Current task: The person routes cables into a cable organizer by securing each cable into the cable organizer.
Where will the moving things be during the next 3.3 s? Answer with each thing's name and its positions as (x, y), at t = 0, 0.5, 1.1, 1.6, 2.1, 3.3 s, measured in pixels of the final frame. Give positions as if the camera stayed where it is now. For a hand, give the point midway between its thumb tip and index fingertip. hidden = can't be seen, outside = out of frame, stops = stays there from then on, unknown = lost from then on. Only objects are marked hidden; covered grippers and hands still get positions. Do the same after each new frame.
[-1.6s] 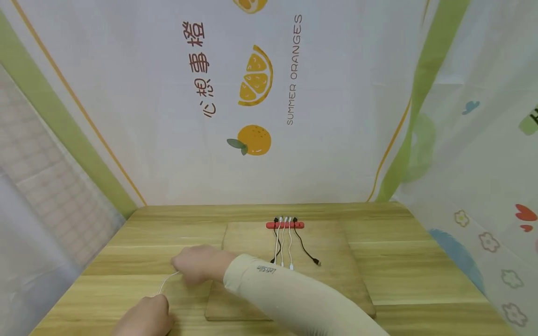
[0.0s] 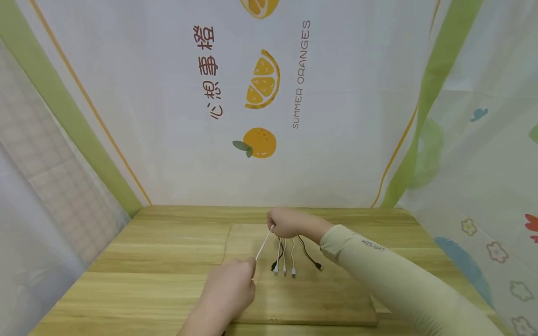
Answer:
short white USB cable: (262, 245) (287, 239) (307, 236) (306, 237) (303, 239) (301, 240)
left hand: (246, 280) (283, 277) (318, 266) (313, 268) unknown
right hand: (271, 231) (289, 224) (298, 223) (300, 223) stops

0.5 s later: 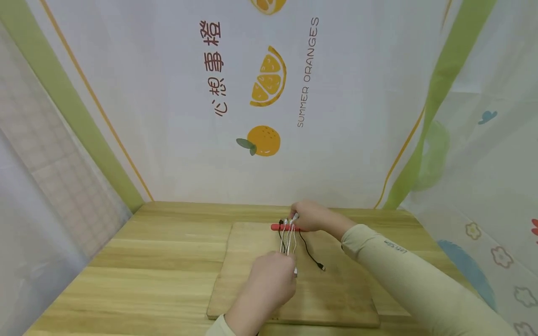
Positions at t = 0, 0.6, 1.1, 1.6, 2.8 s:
short white USB cable: (290, 238) (309, 235) (309, 236) (305, 238) (304, 240)
left hand: (286, 276) (321, 266) (315, 267) unknown
right hand: (291, 223) (301, 222) (302, 222) stops

